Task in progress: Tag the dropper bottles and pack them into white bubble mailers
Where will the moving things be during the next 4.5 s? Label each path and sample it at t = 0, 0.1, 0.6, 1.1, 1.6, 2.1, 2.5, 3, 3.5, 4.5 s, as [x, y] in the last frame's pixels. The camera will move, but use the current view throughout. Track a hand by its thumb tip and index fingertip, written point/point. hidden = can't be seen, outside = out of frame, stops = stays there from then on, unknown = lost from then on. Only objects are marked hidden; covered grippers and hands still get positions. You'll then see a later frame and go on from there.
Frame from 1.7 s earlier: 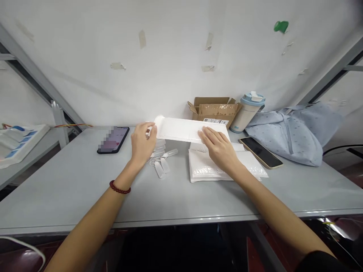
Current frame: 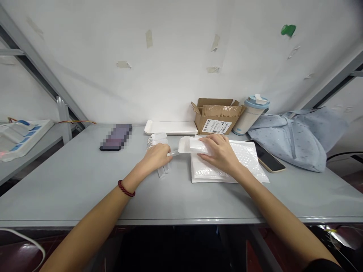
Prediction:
small dropper bottle: [166, 168] [166, 168] [166, 168] [166, 168] [171, 164] [174, 148] hidden hidden hidden hidden
small dropper bottle: [161, 172] [161, 172] [161, 172] [161, 172] [161, 172] [161, 172] [161, 172] [161, 172] [167, 173] [184, 153]
left hand: [173, 156]/[170, 156] [172, 155]/[171, 155] [176, 147]/[176, 143] [177, 147]/[182, 148] [167, 165]/[176, 164] [177, 150]/[179, 148] [182, 149]/[187, 146] [178, 148]/[178, 150] [172, 166]/[164, 169] [186, 152]/[190, 152]

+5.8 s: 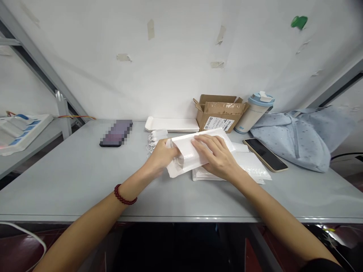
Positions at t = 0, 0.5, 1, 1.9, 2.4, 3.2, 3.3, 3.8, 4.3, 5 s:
white bubble mailer: [200, 151] [203, 149] [210, 151] [233, 133] [227, 145] [228, 145] [228, 145] [228, 145] [228, 145] hidden
white bubble mailer: [172, 123] [172, 123] [172, 123] [172, 123] [172, 123] [176, 121] [174, 119] [193, 128] [193, 128] [222, 150]
left hand: [187, 151]/[186, 148] [192, 152]/[191, 148] [189, 144]/[189, 149] [200, 132]/[194, 140] [195, 140]/[193, 144] [173, 120]/[177, 121] [172, 117]/[176, 117] [192, 149]/[200, 143] [160, 126]/[160, 119] [195, 153]/[192, 153]
right hand: [200, 155]/[190, 142] [206, 151]/[191, 141] [206, 151]/[192, 144] [214, 135]/[214, 123] [210, 147]/[210, 143] [210, 148]/[208, 143] [209, 147]/[208, 141] [210, 143]/[202, 137] [217, 140]/[204, 133] [198, 164]/[195, 136]

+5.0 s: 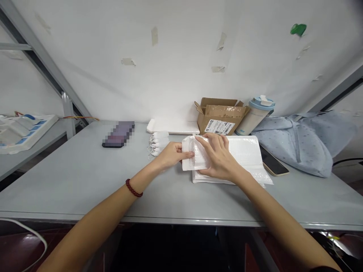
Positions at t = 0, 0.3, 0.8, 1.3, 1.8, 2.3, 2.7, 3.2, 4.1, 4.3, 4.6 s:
small dropper bottle: [162, 134] [162, 134] [162, 134] [161, 137] [178, 142] hidden hidden hidden hidden hidden hidden
small dropper bottle: hidden hidden [162, 140] [162, 140] [162, 140] [162, 140] [162, 140] [161, 140] [188, 150] hidden hidden
left hand: [195, 155]/[193, 155] [189, 151]/[183, 155] [150, 145]/[153, 141] [153, 140]/[153, 142] [173, 139]/[171, 143] [173, 140]/[175, 141] [149, 144]/[151, 143] [153, 143]/[152, 144] [191, 152]/[192, 157] [172, 145]/[171, 150] [152, 146]/[152, 147]
right hand: [198, 166]/[196, 139] [201, 158]/[197, 141] [202, 154]/[200, 141] stops

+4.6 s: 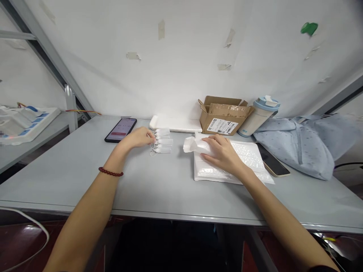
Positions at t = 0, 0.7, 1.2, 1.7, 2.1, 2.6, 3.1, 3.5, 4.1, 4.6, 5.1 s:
white bubble mailer: [223, 153] [223, 151] [224, 151] [224, 152] [223, 150] [219, 148] [231, 148] [225, 141] [226, 142] [239, 137] [239, 137]
small dropper bottle: [163, 134] [181, 149] [192, 150] hidden hidden hidden hidden hidden hidden hidden hidden
left hand: [155, 142]/[155, 144] [180, 147]/[178, 149] [195, 150]/[193, 156] [200, 161]/[189, 170] [191, 147]/[187, 146] [184, 134]/[185, 147] [192, 148]/[199, 149] [197, 140]/[198, 142] [200, 145]/[199, 135] [181, 130]/[183, 129] [178, 124]/[180, 127]
right hand: [203, 153]/[202, 142] [203, 154]/[201, 143] [203, 157]/[199, 145] [202, 159]/[198, 149] [203, 156]/[199, 147] [213, 152]/[196, 144] [211, 148]/[203, 145] [207, 146]/[210, 133] [212, 145]/[213, 136] [212, 147]/[215, 137] [208, 147]/[214, 138]

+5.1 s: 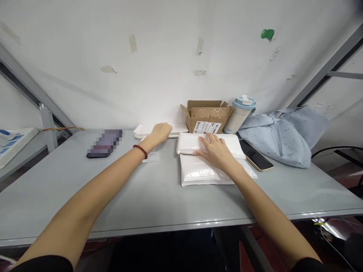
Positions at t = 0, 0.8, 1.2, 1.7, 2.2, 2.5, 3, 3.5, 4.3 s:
white bubble mailer: [161, 131] [176, 132] [186, 135] [204, 149] [205, 151] [211, 151] stops
left hand: [164, 131]/[167, 133] [184, 156]/[189, 157] [153, 130]/[151, 123] [176, 155]/[178, 147] [175, 149]/[174, 153] [136, 139]/[138, 139] [139, 141]/[141, 143] [147, 138]/[147, 140] [139, 143]/[140, 144]
right hand: [195, 151]/[200, 141] [198, 148]/[192, 137] [204, 146]/[193, 134] [192, 160]/[184, 137] [190, 158]/[185, 140] [194, 152]/[191, 139] stops

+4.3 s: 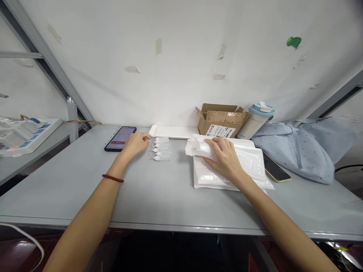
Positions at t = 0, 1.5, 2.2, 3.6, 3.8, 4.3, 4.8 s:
white bubble mailer: [225, 156] [221, 163] [224, 155] [229, 165] stops
white bubble mailer: [175, 131] [175, 131] [175, 131] [175, 131] [175, 131] [175, 131] [183, 133]
left hand: [153, 141]/[153, 142] [192, 161]/[188, 171] [182, 145]/[182, 143] [181, 146]/[183, 146] [156, 136]/[159, 134] [151, 139]/[157, 130] unknown
right hand: [205, 155]/[204, 141] [200, 164]/[192, 153] [209, 154]/[198, 152] [205, 154]/[206, 150] stops

